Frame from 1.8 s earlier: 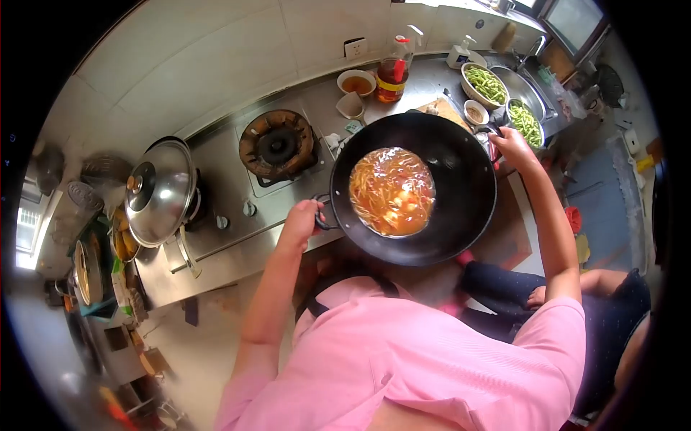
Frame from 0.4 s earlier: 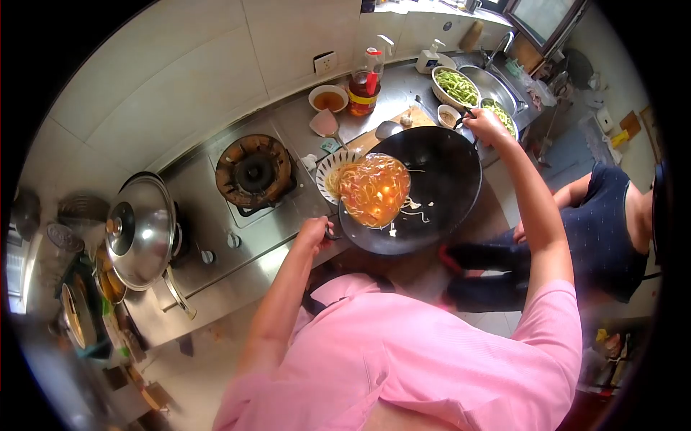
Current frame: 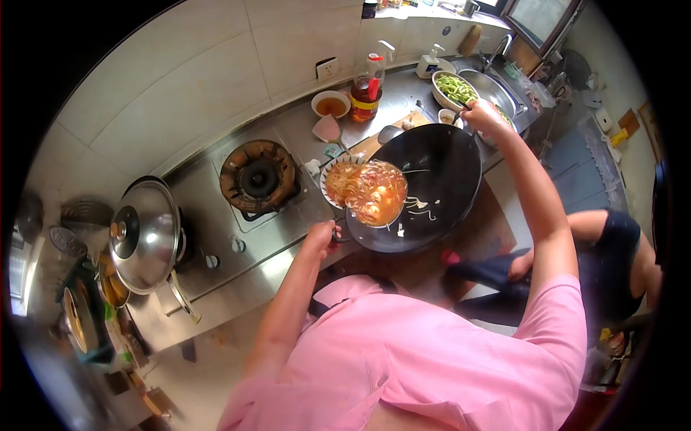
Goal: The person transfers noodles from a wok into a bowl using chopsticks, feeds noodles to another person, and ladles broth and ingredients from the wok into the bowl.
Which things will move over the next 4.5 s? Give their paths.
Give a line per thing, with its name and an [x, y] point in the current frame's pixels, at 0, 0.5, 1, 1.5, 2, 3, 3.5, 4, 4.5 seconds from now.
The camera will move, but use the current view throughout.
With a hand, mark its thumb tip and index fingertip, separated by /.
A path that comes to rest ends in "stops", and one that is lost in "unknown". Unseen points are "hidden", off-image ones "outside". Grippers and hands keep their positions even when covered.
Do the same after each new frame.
black two-handled wok: [413, 189] [419, 183] [416, 183] [412, 178] [413, 178] [426, 186] [462, 156] [389, 214] [259, 165]
pair of black chopsticks: [462, 109] [460, 94] [453, 93] hidden hidden [509, 150] [561, 141] [486, 171] [342, 121]
left hand: [332, 222]/[339, 228] [341, 223]/[348, 230] [338, 223]/[346, 230] [338, 224]/[346, 230] [336, 223]/[345, 228] [339, 168]/[341, 180] [352, 93]/[354, 111] [283, 198]/[286, 206] [181, 177]/[181, 180]
right hand: [465, 114]/[467, 117] [465, 100]/[470, 106] [457, 101]/[464, 105] [444, 87]/[449, 89] [452, 92]/[460, 96] [497, 149]/[493, 147] [548, 136]/[543, 134] [475, 176]/[476, 181] [336, 130]/[342, 130]

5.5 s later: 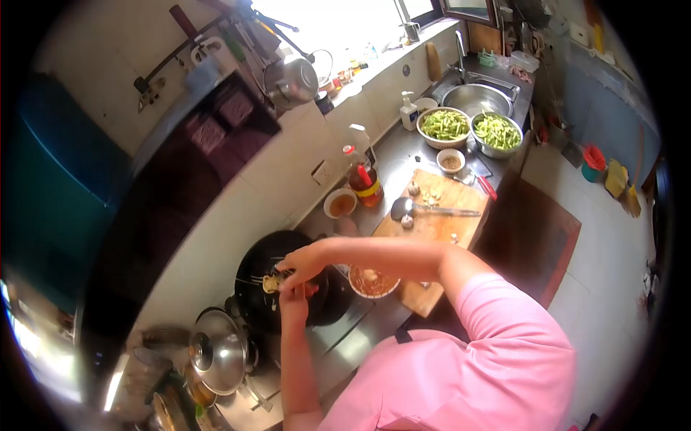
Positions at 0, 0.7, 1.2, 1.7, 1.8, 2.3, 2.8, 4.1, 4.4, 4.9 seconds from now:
steel ladle with dark handle: hidden [259, 122] [262, 97] [310, 127] [336, 149] [383, 270] [400, 259] [385, 288] [381, 295] [385, 295]
pair of black chopsticks: [285, 274] [278, 362] [275, 348] [273, 349] [279, 348] [303, 346] [301, 367] [289, 382] [290, 382] [295, 379]
left hand: [300, 276]/[300, 270] [275, 350]/[274, 341] [267, 340]/[268, 330] [266, 343]/[270, 334] [269, 342]/[273, 331] [295, 339]/[301, 329] [293, 360]/[299, 350] [282, 374]/[287, 366] [282, 377]/[287, 367] [289, 371]/[295, 363]
right hand: [278, 284]/[282, 271] [238, 100]/[245, 94] [228, 73]/[236, 79] [278, 110]/[284, 121] [322, 127]/[330, 130] [407, 272]/[398, 273] [410, 291]/[409, 291] [379, 307]/[378, 306] [381, 306]/[379, 307] [393, 308]/[391, 312]

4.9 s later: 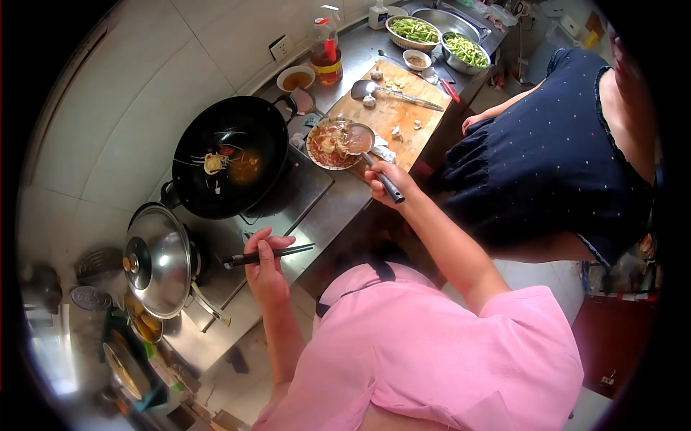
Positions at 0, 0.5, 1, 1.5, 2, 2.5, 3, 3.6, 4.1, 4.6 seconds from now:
steel ladle with dark handle: [364, 152] [366, 141] [329, 98] [253, 147] [248, 146] [267, 150] [376, 139] [366, 145] [362, 150] [367, 144]
pair of black chopsticks: [270, 254] [271, 254] [263, 262] [251, 286] [253, 294] [263, 275] [271, 262] [272, 256] [274, 253] [277, 250]
left hand: [261, 243]/[268, 229] [262, 244]/[268, 229] [254, 251]/[260, 236] [240, 277]/[244, 261] [239, 288]/[243, 272] [247, 268]/[251, 252] [254, 256]/[259, 240] [255, 249]/[259, 234] unknown
right hand: [374, 167]/[370, 172] [382, 151]/[380, 156] [358, 103]/[356, 109] [274, 139]/[276, 144] [277, 169]/[274, 158] [303, 173]/[300, 179] [385, 160]/[383, 163] [374, 164]/[374, 167] [376, 158]/[376, 162] [392, 154]/[391, 158]

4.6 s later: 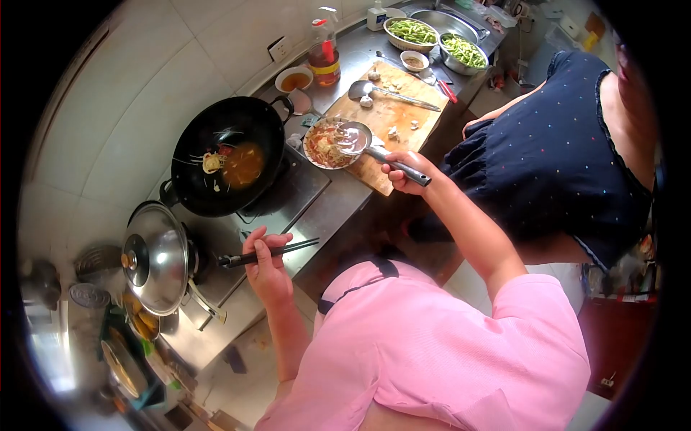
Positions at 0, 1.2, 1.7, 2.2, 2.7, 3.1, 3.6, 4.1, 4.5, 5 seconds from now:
steel ladle with dark handle: [364, 147] [250, 159] [255, 124] [368, 133] [362, 143] [360, 145] [363, 146] [364, 125] [304, 109] [250, 158]
pair of black chopsticks: [273, 251] [248, 279] [246, 279] [271, 248] [268, 255] [273, 252] [279, 250] [268, 256] [260, 261] [251, 267]
left hand: [257, 244]/[262, 229] [234, 274]/[237, 259] [231, 275]/[235, 260] [255, 239]/[263, 225] [253, 248]/[258, 233] [257, 244]/[262, 229] [262, 241]/[267, 227] unknown
right hand: [388, 157]/[387, 160] [263, 158]/[266, 161] [286, 137]/[288, 144] [388, 153]/[387, 160] [377, 159]/[376, 163] [374, 158]/[374, 162] [387, 152]/[385, 158] [393, 131]/[392, 139] [342, 110]/[341, 120] [268, 171]/[272, 175]

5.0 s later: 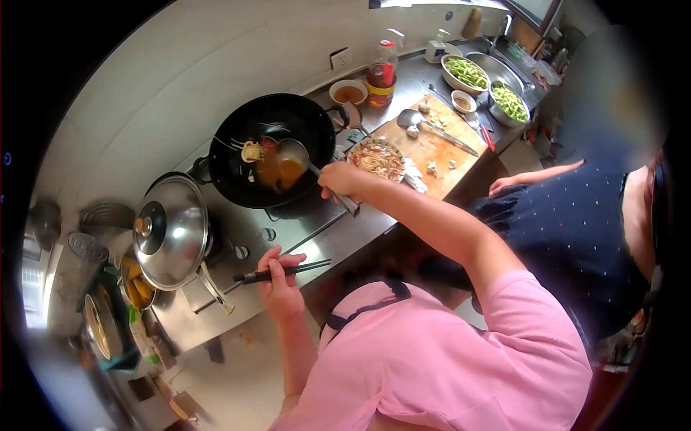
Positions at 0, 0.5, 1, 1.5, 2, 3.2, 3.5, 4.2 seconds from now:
steel ladle with dark handle: [303, 162] [282, 131] [237, 137] [242, 131] [253, 159] [253, 178] [258, 151] [388, 135]
pair of black chopsticks: [285, 270] [263, 287] [257, 290] [263, 281] [261, 285] [258, 282] [259, 283] [290, 255]
left hand: [270, 262]/[276, 249] [248, 280]/[252, 266] [242, 286]/[244, 272] [248, 277]/[249, 263] [247, 282]/[247, 267] [244, 278]/[246, 264] [245, 277]/[248, 263] [277, 245]/[285, 233]
right hand: [319, 180]/[320, 184] [295, 153]/[301, 147] [263, 161]/[263, 152] [273, 156]/[272, 148] [290, 162]/[284, 155] [277, 170]/[277, 176] [289, 146]/[288, 153] [425, 151]/[423, 157]

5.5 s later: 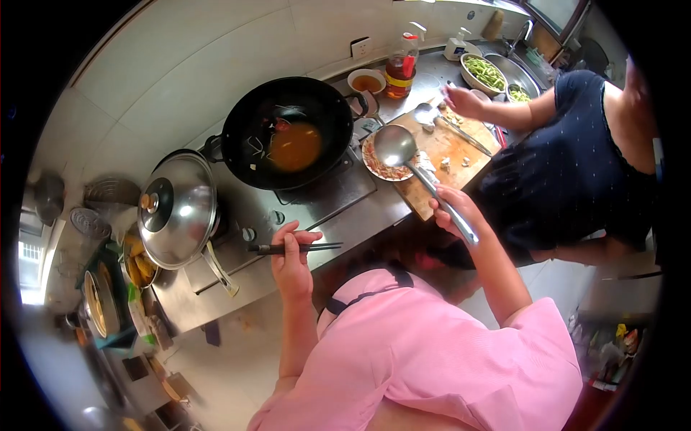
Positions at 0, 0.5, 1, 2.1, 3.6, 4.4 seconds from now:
steel ladle with dark handle: [405, 159] [299, 105] [288, 120] [279, 133] [255, 158] [302, 137]
pair of black chopsticks: [298, 248] [264, 272] [254, 279] [252, 279] [253, 283] [253, 292]
left hand: [286, 236]/[295, 224] [250, 265]/[257, 250] [239, 274]/[243, 259] [237, 274]/[241, 259] [236, 278]/[241, 263] [243, 283]/[248, 269]
right hand: [438, 189]/[429, 186] [330, 145]/[326, 136] [314, 144]/[314, 133] [320, 143]/[317, 139] [303, 162]/[300, 159] [320, 149]/[319, 144]

